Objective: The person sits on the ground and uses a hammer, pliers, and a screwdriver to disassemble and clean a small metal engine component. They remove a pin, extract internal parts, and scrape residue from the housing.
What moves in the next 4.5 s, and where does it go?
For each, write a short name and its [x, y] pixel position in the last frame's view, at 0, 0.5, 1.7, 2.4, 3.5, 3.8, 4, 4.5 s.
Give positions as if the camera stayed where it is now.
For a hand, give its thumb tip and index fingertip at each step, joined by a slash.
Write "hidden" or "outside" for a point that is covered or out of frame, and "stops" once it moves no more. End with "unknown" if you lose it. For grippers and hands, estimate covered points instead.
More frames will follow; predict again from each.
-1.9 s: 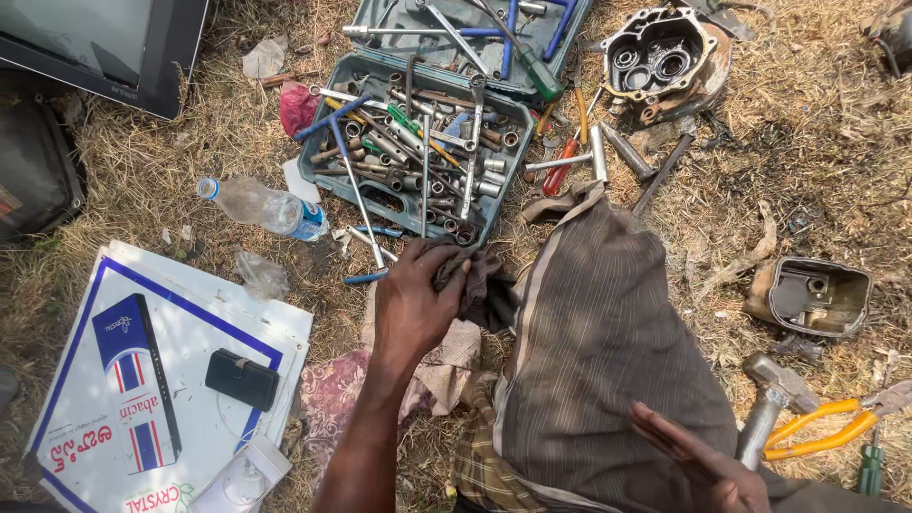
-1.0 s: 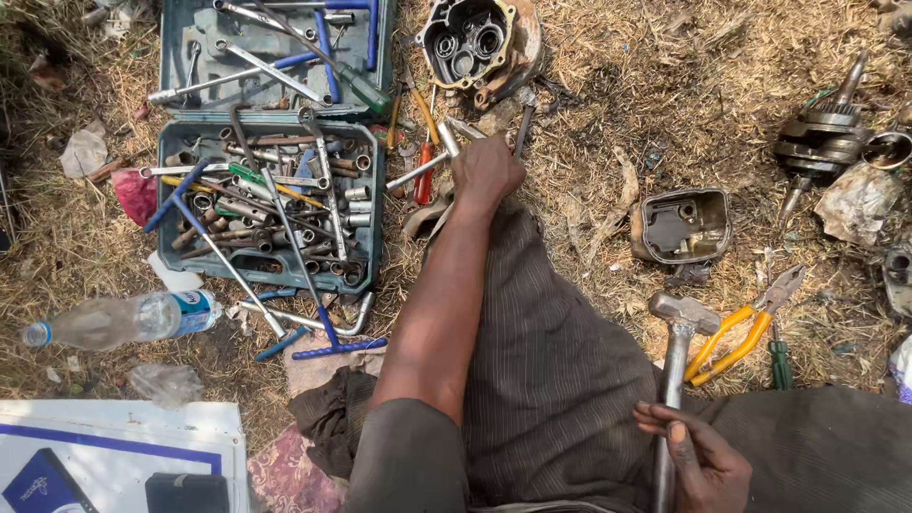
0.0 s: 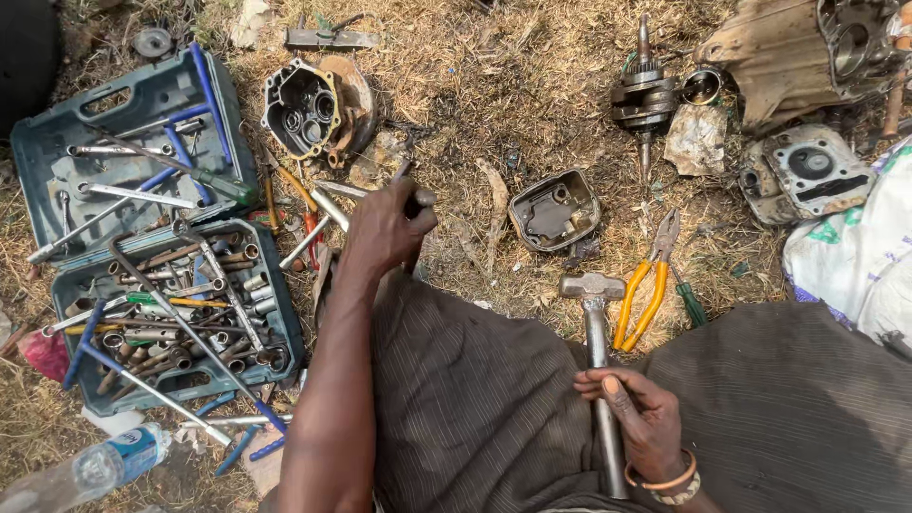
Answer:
round steel chisel: [418, 225] [562, 193] [663, 247] [449, 211] [464, 224] stops
green-handled screwdriver: [688, 299] [688, 299] [688, 299] [688, 299] [715, 275] [767, 263] [658, 279] [635, 251]
small metal engine cover: [554, 211] [554, 211] [554, 211] [554, 211] [554, 220] [562, 222] stops
left hand: [421, 208]/[418, 211] [606, 183]/[590, 201] [691, 237]/[683, 234] [493, 175]/[477, 169] [544, 206]/[540, 197] [577, 198]/[547, 184] [586, 191]/[558, 197] [590, 186]/[576, 187]
right hand: [609, 383]/[593, 372] [572, 369]/[600, 324] [609, 362]/[606, 357] [639, 350]/[654, 340] [728, 297]/[740, 292] [770, 290]/[802, 260] [668, 306]/[669, 282] [650, 273]/[649, 258]

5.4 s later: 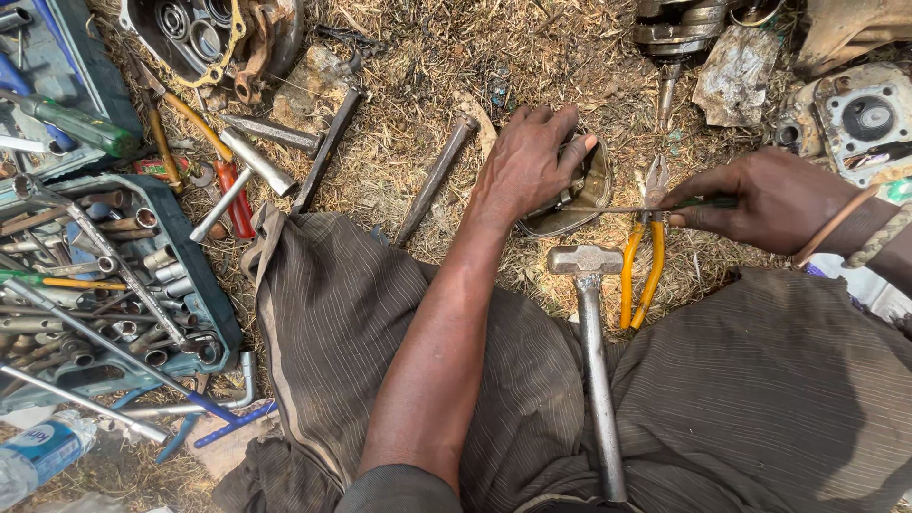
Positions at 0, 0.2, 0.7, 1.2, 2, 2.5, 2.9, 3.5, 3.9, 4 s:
green-handled screwdriver: [667, 208] [671, 217] [636, 235] [640, 230] [636, 236] [660, 234] [655, 221] [642, 230] [643, 240] [641, 243]
left hand: [590, 137]/[574, 125] [594, 140]/[577, 129] [606, 154]/[583, 132] [595, 138]/[584, 157] [602, 146]/[597, 150] [604, 151]/[588, 162] [600, 150]/[601, 147] [601, 146]/[598, 138] [604, 151]/[602, 149] [605, 154]/[603, 152]
right hand: [678, 227]/[667, 208] [698, 242]/[664, 220] [631, 254]/[618, 230] [663, 241]/[657, 234] [657, 255]/[658, 236] [690, 259]/[683, 241] [675, 239]/[680, 231] [663, 250]/[660, 235] [666, 266]/[655, 241] [679, 277]/[651, 236]

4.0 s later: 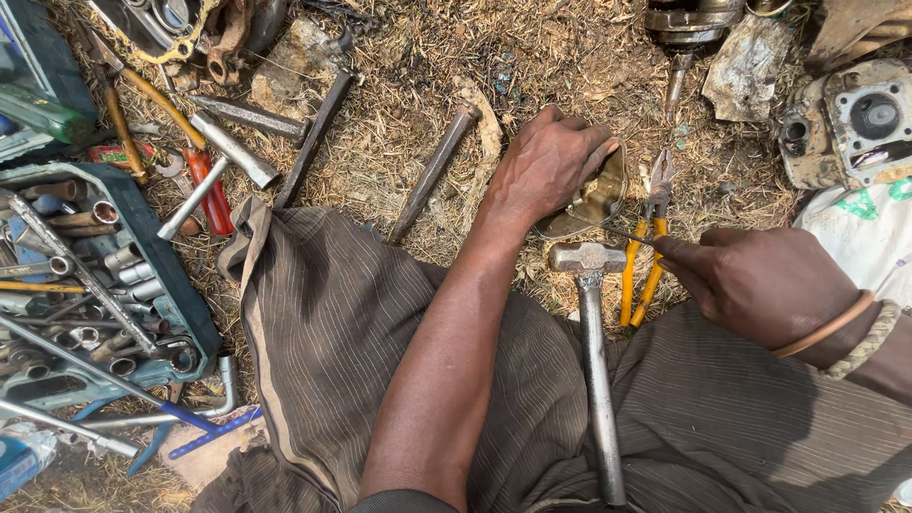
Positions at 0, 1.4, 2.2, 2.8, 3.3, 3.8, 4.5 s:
green-handled screwdriver: [656, 245] [670, 229] [678, 247] [677, 261] [663, 260] [669, 247] [671, 241]
small metal engine cover: [584, 188] [589, 193] [597, 199] [601, 203] [596, 198] stops
left hand: [608, 148]/[606, 145] [618, 149]/[598, 162] [622, 164]/[613, 166] [626, 167]/[610, 173] [623, 161]/[600, 173] [616, 149]/[604, 163] [618, 156]/[606, 169]
right hand: [684, 277]/[655, 235] [708, 257]/[676, 229] [719, 295]/[672, 248] [701, 305]/[666, 260] [679, 297]/[652, 256] [711, 286]/[662, 233] [689, 267]/[673, 241]

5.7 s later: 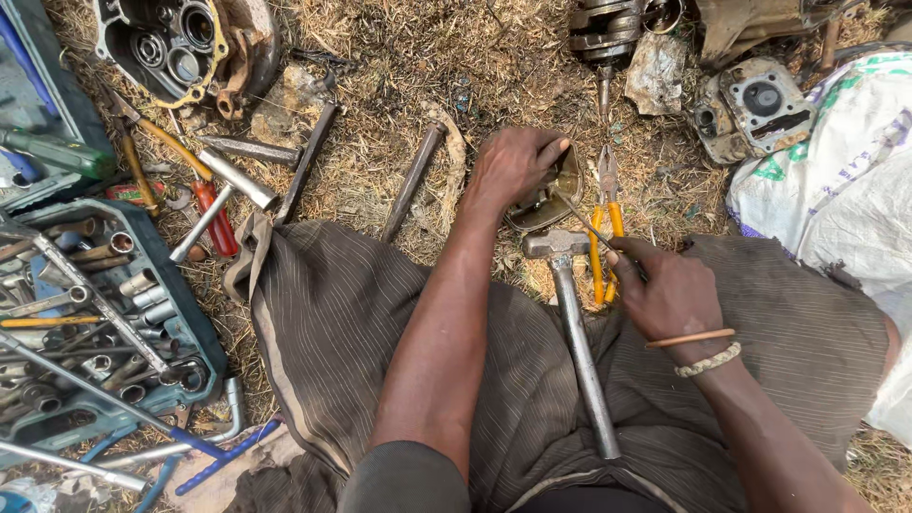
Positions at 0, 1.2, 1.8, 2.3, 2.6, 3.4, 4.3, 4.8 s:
green-handled screwdriver: [608, 244] [603, 232] [602, 236] [598, 232] [607, 224] [585, 234] [594, 234] [597, 228]
left hand: [563, 145]/[560, 162] [550, 146]/[547, 142] [546, 149]/[540, 147] [552, 146]/[546, 146] [545, 146]/[542, 146] [537, 147]/[537, 153] [553, 145]/[540, 163] [552, 150]/[541, 166]
right hand: [610, 258]/[614, 243] [609, 243]/[602, 230] [609, 250]/[608, 240] [602, 241]/[603, 228] [617, 230]/[608, 228] [594, 249]/[592, 230] [603, 258]/[598, 235] [607, 246]/[602, 228]

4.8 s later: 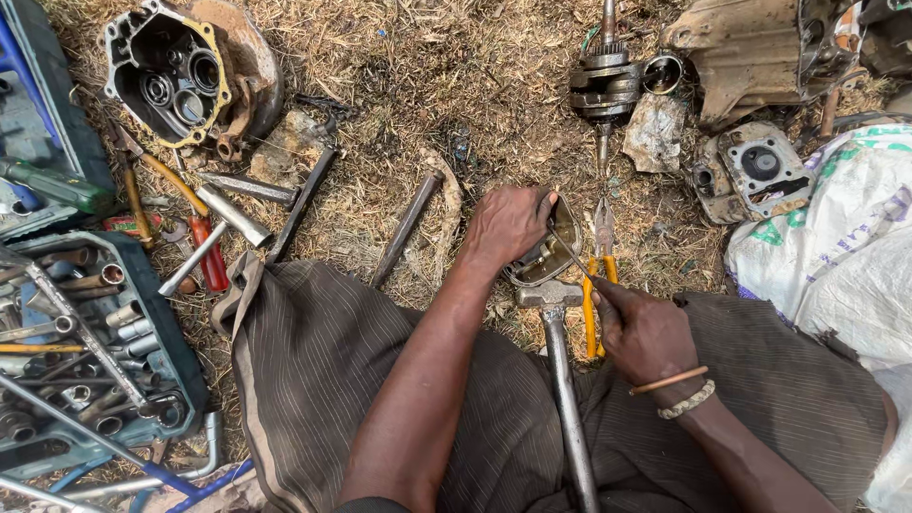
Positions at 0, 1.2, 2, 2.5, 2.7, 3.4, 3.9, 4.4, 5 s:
green-handled screwdriver: [591, 281] [588, 283] [607, 227] [600, 295] [590, 301] [586, 319] [582, 309] [575, 299] [583, 302]
left hand: [550, 198]/[539, 212] [547, 196]/[542, 198] [541, 202]/[540, 213] [536, 201]/[536, 210] [541, 205]/[541, 211] [556, 216]/[556, 208] stops
right hand: [601, 300]/[597, 281] [609, 320]/[596, 282] [619, 224]/[609, 224] [594, 307]/[596, 281] [589, 307]/[586, 285] [588, 337]/[584, 312] [590, 329]/[584, 308] [603, 337]/[574, 302] [586, 323]/[569, 297]

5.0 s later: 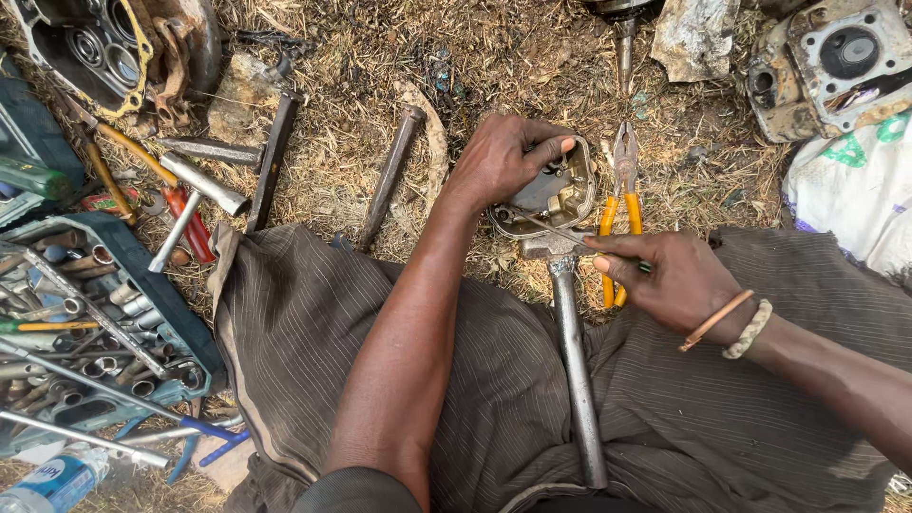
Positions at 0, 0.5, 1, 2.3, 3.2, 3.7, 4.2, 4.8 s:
green-handled screwdriver: [598, 248] [591, 252] [586, 255] [569, 239] [600, 245] [584, 225] [601, 264] [623, 226]
small metal engine cover: [546, 187] [547, 187] [547, 186] [559, 184] [549, 194] [551, 192] [561, 199] [543, 154]
left hand: [569, 145]/[567, 137] [571, 144]/[568, 134] [573, 144]/[570, 135] [576, 140]/[577, 131] [573, 153]/[574, 140] [573, 145]/[574, 137] [586, 165]/[598, 140] [579, 124]/[544, 101]
right hand: [601, 272]/[582, 242] [594, 274]/[580, 248] [605, 288]/[577, 246] [585, 274]/[559, 227] [611, 272]/[605, 252] [592, 267]/[572, 226] [618, 297]/[604, 263] [617, 241]/[624, 219]

